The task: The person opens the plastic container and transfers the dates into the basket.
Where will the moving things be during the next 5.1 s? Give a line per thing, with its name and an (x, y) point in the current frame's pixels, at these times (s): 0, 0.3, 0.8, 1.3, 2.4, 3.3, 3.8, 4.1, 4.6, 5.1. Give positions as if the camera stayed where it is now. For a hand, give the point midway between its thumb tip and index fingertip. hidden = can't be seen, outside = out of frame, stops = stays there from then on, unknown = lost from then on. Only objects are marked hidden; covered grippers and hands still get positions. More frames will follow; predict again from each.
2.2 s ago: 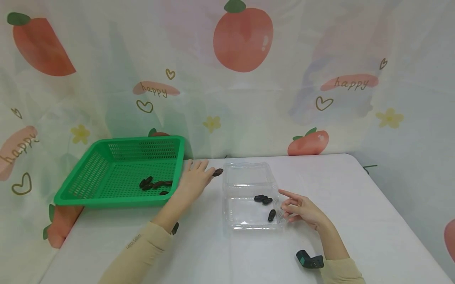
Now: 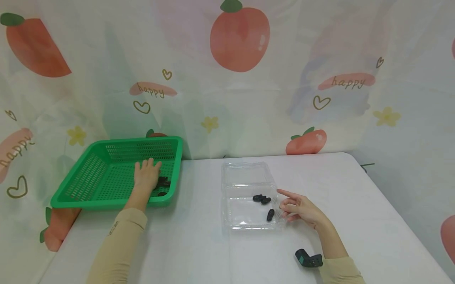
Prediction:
left hand: (170, 167) (171, 165) (191, 158) (229, 175) (271, 206) (275, 209) (272, 207) stops

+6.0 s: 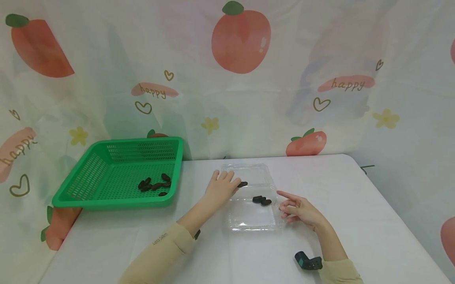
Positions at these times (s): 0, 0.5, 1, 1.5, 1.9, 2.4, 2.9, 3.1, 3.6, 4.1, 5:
dark brown date: (242, 185) (208, 163) (169, 157) (147, 162) (135, 171) (132, 175) (135, 187) stops
left hand: (246, 185) (213, 166) (177, 161) (154, 164) (143, 171) (137, 174) (137, 176) (139, 173) (162, 162) (197, 162) (251, 189)

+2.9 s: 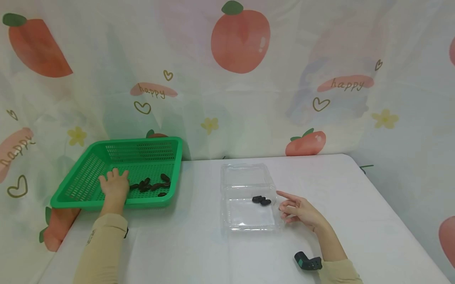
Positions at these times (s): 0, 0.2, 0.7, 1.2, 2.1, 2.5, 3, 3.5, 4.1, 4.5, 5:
left hand: (136, 176) (138, 173) (161, 163) (197, 162) (251, 189) (266, 199) (272, 202) (277, 205) (275, 203) (273, 202) (266, 197)

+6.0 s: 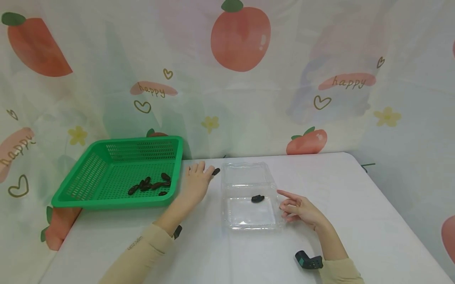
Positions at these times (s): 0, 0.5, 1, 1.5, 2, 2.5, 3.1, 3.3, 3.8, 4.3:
dark brown date: (216, 171) (179, 160) (144, 162) (123, 167) (111, 174) (112, 177) hidden hidden hidden hidden
left hand: (221, 175) (184, 164) (150, 165) (130, 169) (118, 173) (118, 177) (118, 175) (123, 172) (153, 157) (199, 160)

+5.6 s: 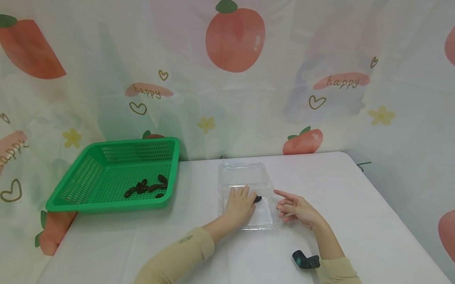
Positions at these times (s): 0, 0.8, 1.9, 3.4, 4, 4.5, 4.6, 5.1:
dark brown date: (257, 199) (257, 201) (257, 198) (166, 158) (130, 161) (119, 167) (119, 169) (120, 175)
left hand: (263, 199) (263, 201) (262, 198) (173, 161) (137, 163) (126, 169) (126, 171) (125, 175)

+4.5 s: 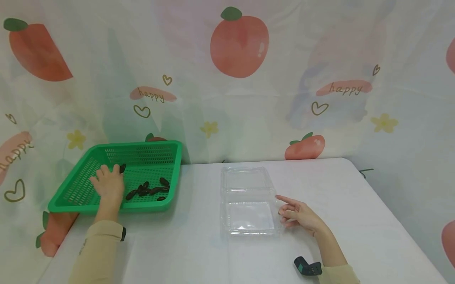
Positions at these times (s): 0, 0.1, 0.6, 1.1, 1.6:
dark brown date: (122, 169) (121, 171) (122, 177) (123, 186) (131, 190)

